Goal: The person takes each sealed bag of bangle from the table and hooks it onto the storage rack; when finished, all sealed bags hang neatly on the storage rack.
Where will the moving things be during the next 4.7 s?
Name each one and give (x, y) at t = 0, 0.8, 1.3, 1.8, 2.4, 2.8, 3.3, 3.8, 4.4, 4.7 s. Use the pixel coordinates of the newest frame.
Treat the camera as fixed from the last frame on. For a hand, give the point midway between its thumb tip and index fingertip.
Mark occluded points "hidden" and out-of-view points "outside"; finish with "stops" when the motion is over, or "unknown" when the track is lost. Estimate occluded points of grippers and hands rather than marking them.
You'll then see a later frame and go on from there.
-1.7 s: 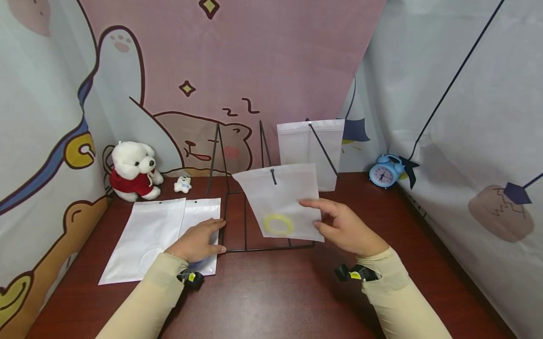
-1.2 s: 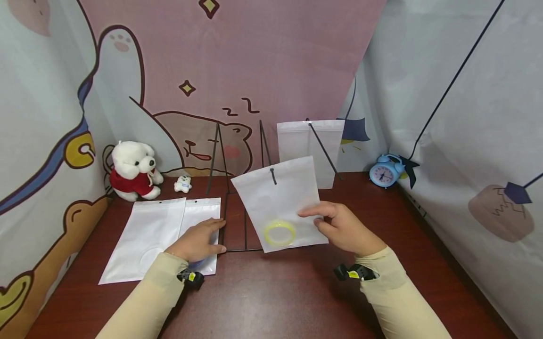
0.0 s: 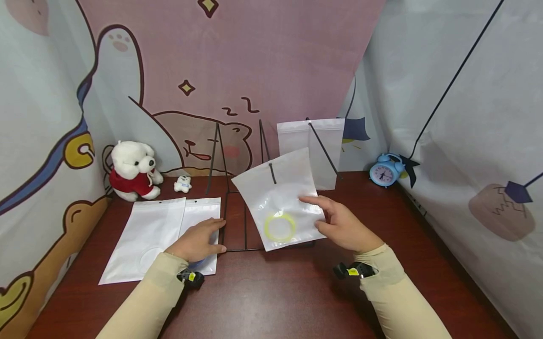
white sealed bag with yellow bangle: (283, 202) (284, 197) (284, 192) (285, 190) (288, 182) (289, 180) (286, 175) (286, 167) (285, 161) (285, 160)
right hand: (313, 212) (311, 218) (312, 214) (314, 210) (320, 201) (323, 198) (324, 196) (323, 194) (320, 196) (317, 199)

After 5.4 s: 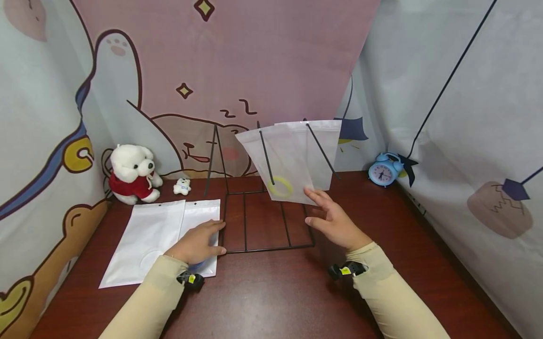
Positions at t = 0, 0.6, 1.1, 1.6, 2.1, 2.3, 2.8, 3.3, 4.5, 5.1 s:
white sealed bag with yellow bangle: (282, 165) (279, 166) (261, 162) stops
right hand: (311, 204) (310, 205) (313, 215) (317, 233) stops

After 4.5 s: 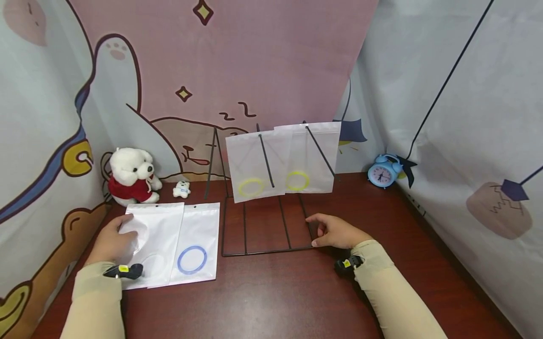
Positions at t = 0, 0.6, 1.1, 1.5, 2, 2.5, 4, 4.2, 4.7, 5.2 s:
white sealed bag with white bangle: (152, 245) (152, 242) (154, 242) (157, 239) (165, 234) (175, 231) (186, 236) (187, 235) (192, 232) (198, 226)
left hand: (135, 225) (136, 224) (140, 223) (145, 216) (154, 210) (163, 207) (173, 218) (172, 217) (174, 211) (182, 215)

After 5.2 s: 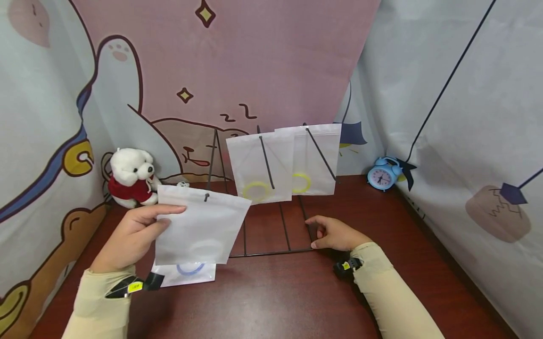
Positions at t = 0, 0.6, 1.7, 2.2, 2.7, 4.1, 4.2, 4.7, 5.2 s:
white sealed bag with white bangle: (199, 227) (217, 227) (215, 217) (218, 218) (216, 215) (215, 204) (214, 205) (213, 197) (211, 185)
left hand: (182, 215) (200, 227) (204, 223) (210, 234) (208, 231) (209, 229) (208, 228) (206, 222) (204, 216)

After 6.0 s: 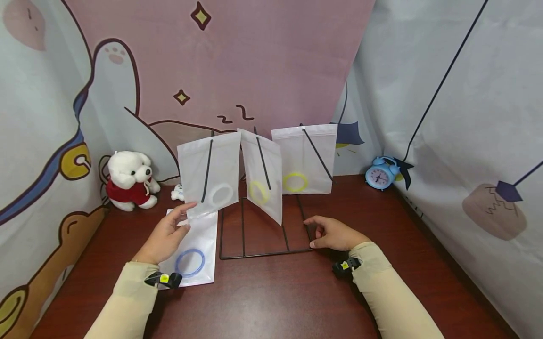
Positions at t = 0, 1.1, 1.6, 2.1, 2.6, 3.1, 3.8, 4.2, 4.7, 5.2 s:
white sealed bag with blue bangle: (188, 248) (188, 248) (188, 248) (186, 247) (185, 248) (188, 246) (176, 246) (176, 247) (178, 255) (176, 260)
left hand: (198, 215) (172, 229) (176, 233) (178, 232) (182, 234) (182, 233) (169, 224) (165, 221) (166, 219) (172, 221)

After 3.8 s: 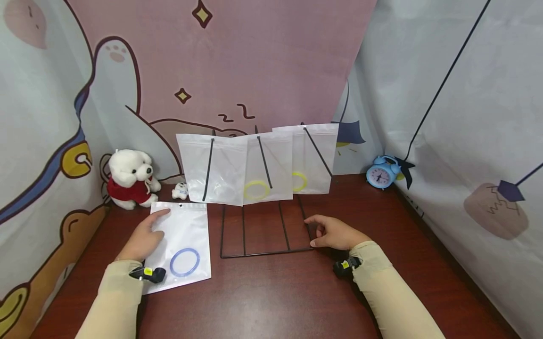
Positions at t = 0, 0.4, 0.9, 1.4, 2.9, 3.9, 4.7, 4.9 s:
white sealed bag with blue bangle: (177, 245) (177, 246) (179, 253) (177, 259) (201, 252) (207, 243) (207, 237) (207, 237)
left hand: (170, 222) (165, 219) (167, 218) (173, 219) (191, 210) (186, 215) (183, 208) (183, 208)

